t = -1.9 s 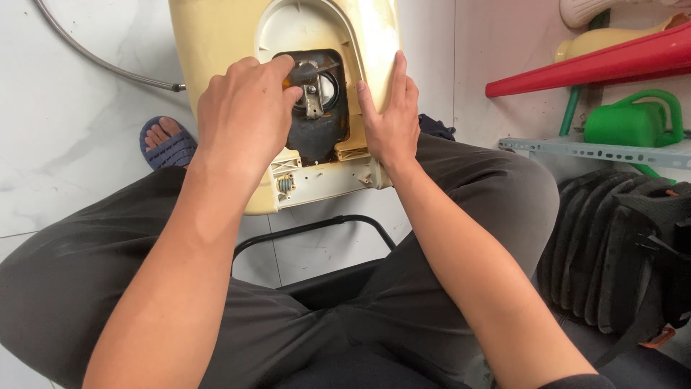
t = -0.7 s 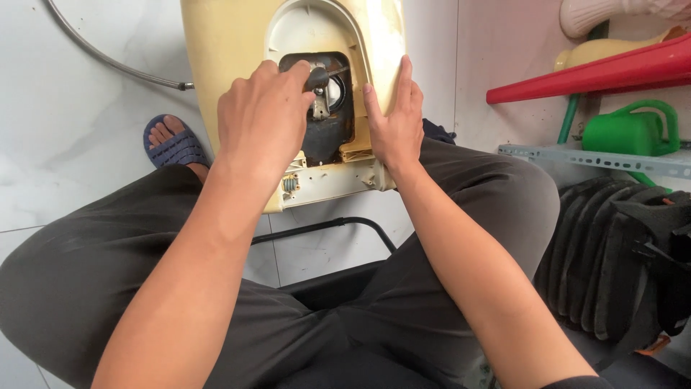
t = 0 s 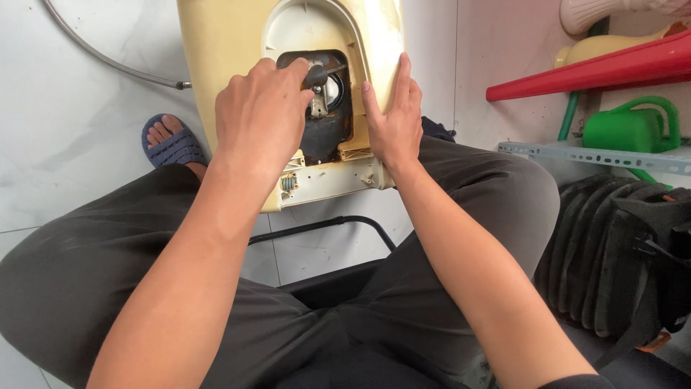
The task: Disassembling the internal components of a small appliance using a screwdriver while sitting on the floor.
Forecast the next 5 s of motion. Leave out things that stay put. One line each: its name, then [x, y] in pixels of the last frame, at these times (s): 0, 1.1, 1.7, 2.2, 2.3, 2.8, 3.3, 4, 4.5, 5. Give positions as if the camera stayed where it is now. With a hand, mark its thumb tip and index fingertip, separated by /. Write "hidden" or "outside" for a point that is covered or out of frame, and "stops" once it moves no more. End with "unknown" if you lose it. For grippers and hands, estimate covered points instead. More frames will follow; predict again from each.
black and orange screwdriver: [314, 76] [315, 80] [316, 79] [318, 79] [318, 79] [317, 83] [326, 83] [324, 81] [326, 81] [332, 82]
left hand: [300, 93]/[297, 73] [300, 95]/[293, 84] [303, 95]/[295, 82] [304, 95]/[296, 85] [304, 95]/[297, 83] [305, 97]/[295, 88] [309, 97]/[297, 93] [309, 95]/[299, 88] [311, 96]/[299, 90] [316, 94]/[305, 95]

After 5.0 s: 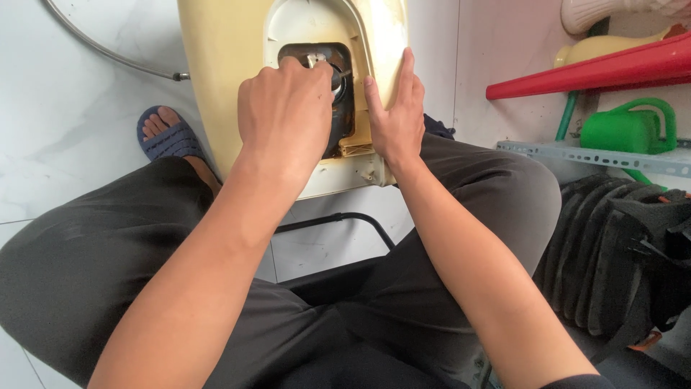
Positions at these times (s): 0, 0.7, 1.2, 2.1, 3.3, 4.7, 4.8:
black and orange screwdriver: [336, 78] [321, 74] [325, 74] [324, 73] [320, 68] [328, 78] [328, 79]
left hand: [319, 90]/[308, 91] [295, 82]/[294, 74] [304, 87]/[297, 83] [309, 88]/[302, 72] [307, 80]/[295, 74] [312, 89]/[301, 89] [311, 92]/[302, 89]

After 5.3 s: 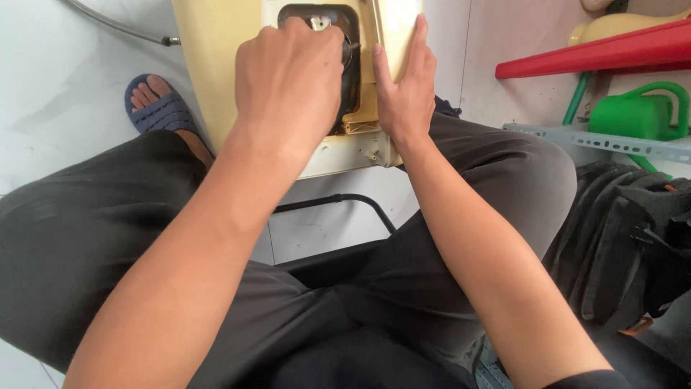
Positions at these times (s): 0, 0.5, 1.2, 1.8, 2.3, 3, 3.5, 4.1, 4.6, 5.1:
cream-yellow water heater: [300, 65] [300, 64] [299, 66] [301, 68] [302, 80] [300, 89] [297, 86] [303, 83] [299, 72] [302, 73]
left hand: [321, 61]/[316, 57] [320, 62]/[312, 59] [327, 72]/[320, 65] [313, 77]/[310, 73] [333, 70]/[332, 61] [321, 71]/[323, 82] [317, 68]/[321, 76] [330, 72]/[327, 52] [320, 75]/[316, 71] [317, 81]/[315, 74]
right hand: [377, 55]/[422, 21] [377, 54]/[422, 20] [377, 53]/[422, 18] [375, 54]/[418, 21] [379, 56]/[412, 33] [377, 60]/[404, 37] [377, 57]/[403, 36] [380, 54]/[408, 34] [378, 52]/[424, 18] [378, 50]/[422, 17]

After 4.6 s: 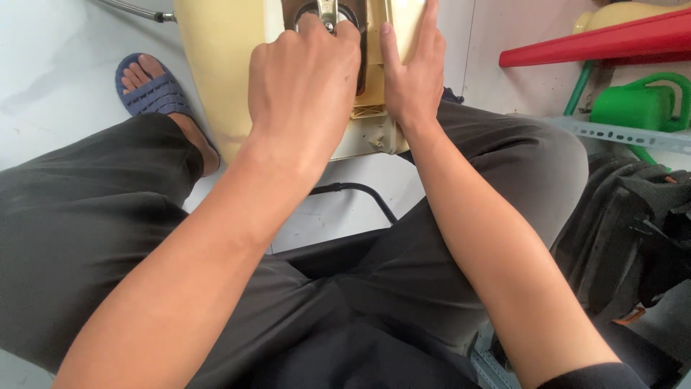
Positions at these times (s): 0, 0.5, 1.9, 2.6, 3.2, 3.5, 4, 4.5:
left hand: [327, 55]/[324, 50] [323, 61]/[322, 53] [335, 71]/[323, 64] [336, 82]/[324, 63] [316, 83]/[316, 79] [329, 76]/[320, 73] [308, 71]/[313, 66] [313, 69]/[314, 68]

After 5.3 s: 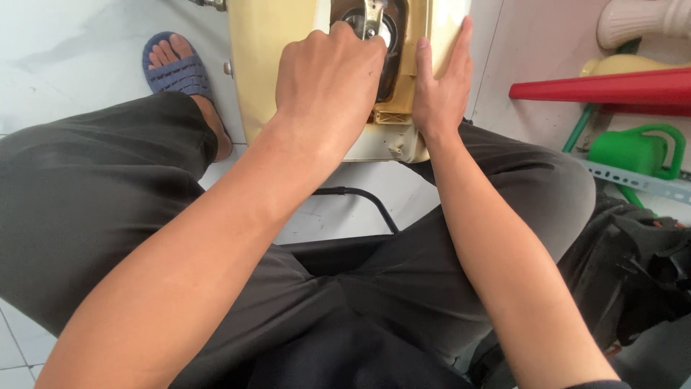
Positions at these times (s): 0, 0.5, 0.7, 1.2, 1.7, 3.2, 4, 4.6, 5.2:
black and orange screwdriver: hidden hidden hidden hidden hidden hidden [388, 39] [392, 36] [426, 17]
cream-yellow water heater: [344, 59] [343, 59] [343, 60] [343, 60] [342, 58] [340, 45] [390, 36] [361, 22] [343, 21]
left hand: [350, 72]/[351, 65] [364, 68]/[362, 66] [374, 65]/[368, 63] [371, 66]/[368, 66] [381, 60]/[374, 54] [407, 36]/outside [377, 51]/[375, 25] [390, 53]/[383, 26] [418, 32]/outside
right hand: [421, 46]/[467, 22] [420, 48]/[466, 24] [420, 47]/[466, 22] [421, 49]/[466, 24] [419, 48]/[468, 22] [419, 46]/[468, 20] [434, 56]/[474, 33] [417, 49]/[456, 28] [422, 39]/[472, 12]

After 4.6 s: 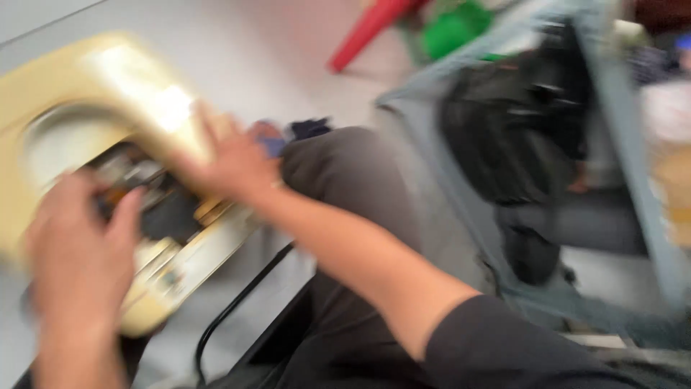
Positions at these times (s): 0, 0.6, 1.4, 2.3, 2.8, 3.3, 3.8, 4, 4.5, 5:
black and orange screwdriver: [121, 190] [110, 174] [109, 170] [110, 169] [105, 169] [85, 174] [95, 178] [99, 173] [105, 171] [112, 165]
left hand: [133, 199]/[105, 193] [121, 182]/[89, 161] [120, 176]/[83, 154] [122, 175]/[89, 153] [121, 173]/[88, 155] [103, 175]/[67, 165] [87, 193]/[66, 177] [92, 192]/[88, 173] [106, 184]/[86, 177] [112, 178]/[92, 177]
right hand: [178, 156]/[204, 107] [179, 142]/[195, 95] [184, 137]/[201, 90] stops

